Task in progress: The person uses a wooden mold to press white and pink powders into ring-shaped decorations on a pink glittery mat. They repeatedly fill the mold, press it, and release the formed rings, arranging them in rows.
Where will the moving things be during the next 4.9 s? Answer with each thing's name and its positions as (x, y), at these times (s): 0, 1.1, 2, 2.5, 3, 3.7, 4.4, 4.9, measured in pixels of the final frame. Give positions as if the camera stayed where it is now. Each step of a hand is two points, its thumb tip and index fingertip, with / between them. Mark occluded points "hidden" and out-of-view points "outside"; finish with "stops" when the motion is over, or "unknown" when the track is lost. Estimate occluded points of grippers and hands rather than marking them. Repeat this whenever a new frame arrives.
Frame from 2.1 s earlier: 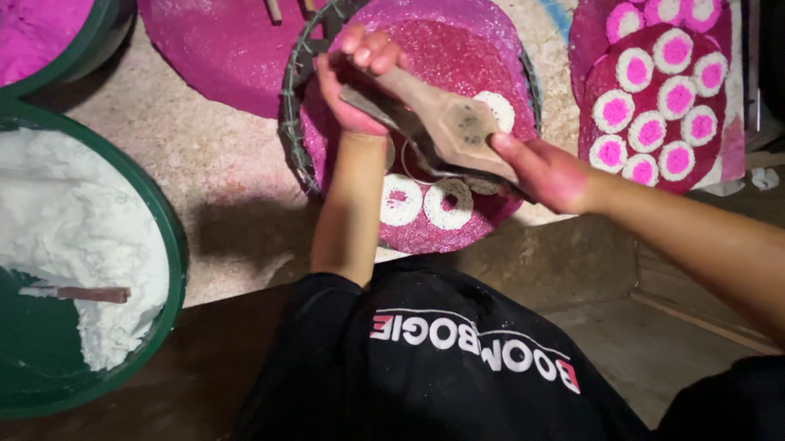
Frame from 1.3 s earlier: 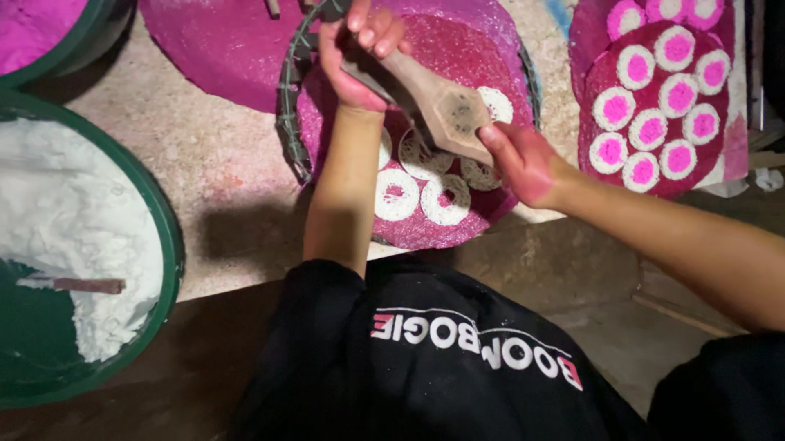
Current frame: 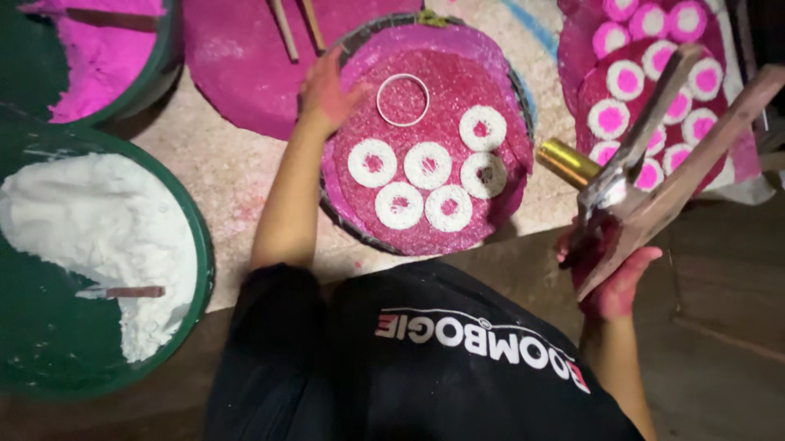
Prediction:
wooden dough press with brass nozzle: (632, 202) (561, 176) (428, 161) (385, 118) (401, 113) (438, 92) (590, 164) (609, 197)
thin white ring mold: (402, 99) (402, 99) (402, 99) (402, 99) (402, 99) (402, 99) (388, 128) (403, 128)
left hand: (369, 103)/(348, 53) (330, 189)/(296, 163) (319, 110)/(359, 66) (265, 75)/(294, 83) (300, 69)/(318, 78) (325, 73)/(345, 58) (393, 164)/(390, 80) (418, 121)/(407, 76)
right hand: (666, 259)/(583, 212) (596, 222)/(532, 186) (487, 172)/(473, 208) (419, 119)/(436, 145) (431, 117)/(451, 127) (486, 98)/(503, 126) (616, 196)/(559, 201) (624, 238)/(575, 227)

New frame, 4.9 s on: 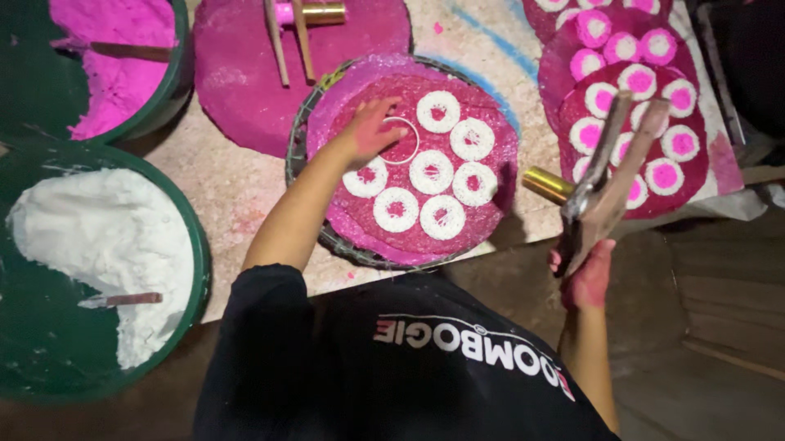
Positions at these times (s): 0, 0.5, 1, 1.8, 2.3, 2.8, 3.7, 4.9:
wooden dough press with brass nozzle: (595, 202) (412, 266) outside outside outside outside outside outside
wooden-handled knife with white dough on blade: (123, 300) (123, 300) (123, 300) (88, 314) (47, 197) (137, 282) outside (79, 288)
left hand: (410, 133)/(400, 94) (454, 292)/(455, 280) (225, 408)/(238, 378) outside outside outside outside outside
right hand: (612, 240)/(565, 232) (472, 297)/(473, 237) outside/(288, 401) (97, 320)/(101, 312) (26, 258)/(23, 254) (102, 311)/(103, 303) outside (28, 338)/(1, 319)

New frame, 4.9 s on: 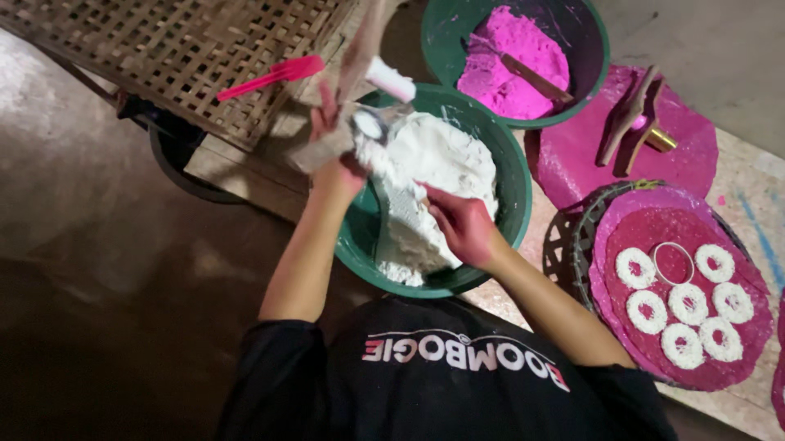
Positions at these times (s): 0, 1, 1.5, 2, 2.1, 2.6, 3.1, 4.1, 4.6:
wooden dough press with brass nozzle: (358, 116) (626, 342) outside outside outside (755, 243) (759, 236) outside outside
left hand: (375, 136)/(322, 85) (603, 331)/(624, 314) outside (770, 202)/outside (755, 192)/(779, 177) (693, 165)/(709, 167) (698, 159)/(717, 164) (703, 281)/(712, 266) (719, 276)/(710, 270)
right hand: (436, 213)/(429, 190) (677, 376)/(711, 360) outside/(741, 356) outside outside outside/(761, 306) outside/(776, 288) outside outside

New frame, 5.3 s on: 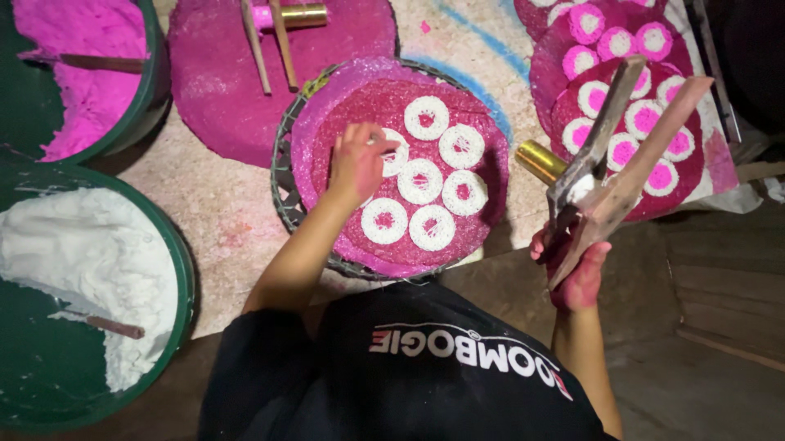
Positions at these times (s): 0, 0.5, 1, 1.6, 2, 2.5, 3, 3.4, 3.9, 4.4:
wooden dough press with brass nozzle: (589, 196) (582, 194) (579, 191) (574, 186) (558, 179) (531, 177) (528, 177) (533, 176) (515, 162) (372, 137)
thin white ring mold: (384, 151) (388, 147) (382, 129) (375, 220) (375, 220) (375, 220) (375, 220) (354, 196) (350, 160) (346, 162)
round woven tray with pink glittery mat: (392, 169) (392, 169) (392, 169) (406, 165) (416, 172) (416, 179) (393, 178) stops
left hand: (380, 157)/(396, 150) (396, 181)/(392, 115) (389, 165)/(367, 96) (319, 128)/(297, 98) (330, 214)/(305, 189) (353, 254)/(345, 221) (336, 224)/(317, 204) (334, 191)/(328, 191) (333, 147)/(322, 149) (235, 99)/(266, 98)
right hand: (615, 247)/(556, 218) (607, 244)/(549, 219) (607, 239)/(549, 216) (600, 232)/(551, 225) (587, 221)/(535, 205) (563, 220)/(512, 195) (564, 220)/(516, 205) (564, 224)/(513, 202) (541, 205)/(497, 198) (411, 124)/(436, 166)

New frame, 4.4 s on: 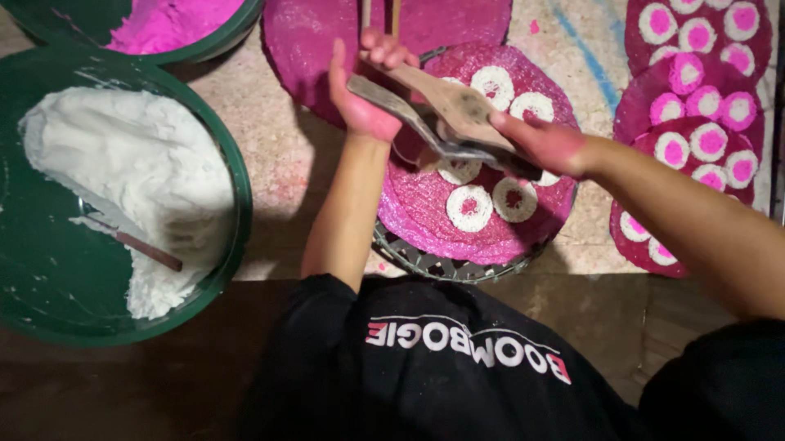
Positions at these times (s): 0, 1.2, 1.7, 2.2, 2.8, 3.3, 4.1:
wooden dough press with brass nozzle: (454, 123) (421, 117) (555, 115) (607, 186) (400, 347) outside outside
thin white ring mold: (415, 142) (415, 142) (406, 142) (407, 197) (365, 197) stops
wooden-handled knife with white dough on blade: (135, 244) (135, 244) (135, 244) (135, 244) (135, 244) (135, 244) (34, 236)
left hand: (333, 42)/(366, 50) (323, 52)/(342, 65) (414, 176)/(407, 97) (408, 226)/(416, 150) (400, 319)/(423, 292) (221, 394)/(253, 356) outside
right hand: (496, 120)/(500, 170) (459, 118)/(472, 146) (595, 150)/(557, 171) (629, 226)/(571, 218) (462, 380)/(483, 303) outside/(328, 412) (75, 248)/(79, 237)

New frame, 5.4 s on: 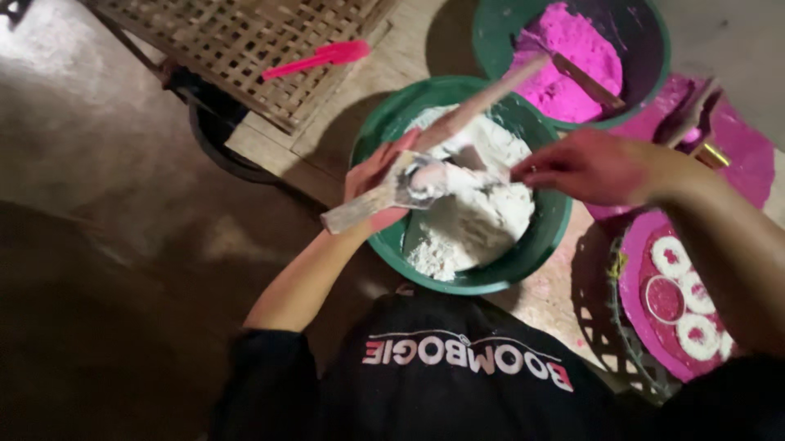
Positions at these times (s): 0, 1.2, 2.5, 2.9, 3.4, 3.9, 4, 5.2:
wooden dough press with brass nozzle: (411, 172) (399, 142) (592, 249) (666, 353) outside outside outside (753, 287)
wooden-handled knife with white dough on blade: (503, 176) (447, 139) hidden (405, 197) stops
left hand: (407, 161)/(416, 135) (415, 151)/(391, 107) (517, 281)/(543, 250) (650, 349)/(655, 327) outside (737, 245)/(756, 231) (718, 236)/(737, 226) (681, 202)/(698, 214)
right hand: (523, 185)/(510, 179) (495, 186)/(477, 149) (655, 219)/(678, 168) (751, 409)/outside outside outside outside outside/(778, 347)

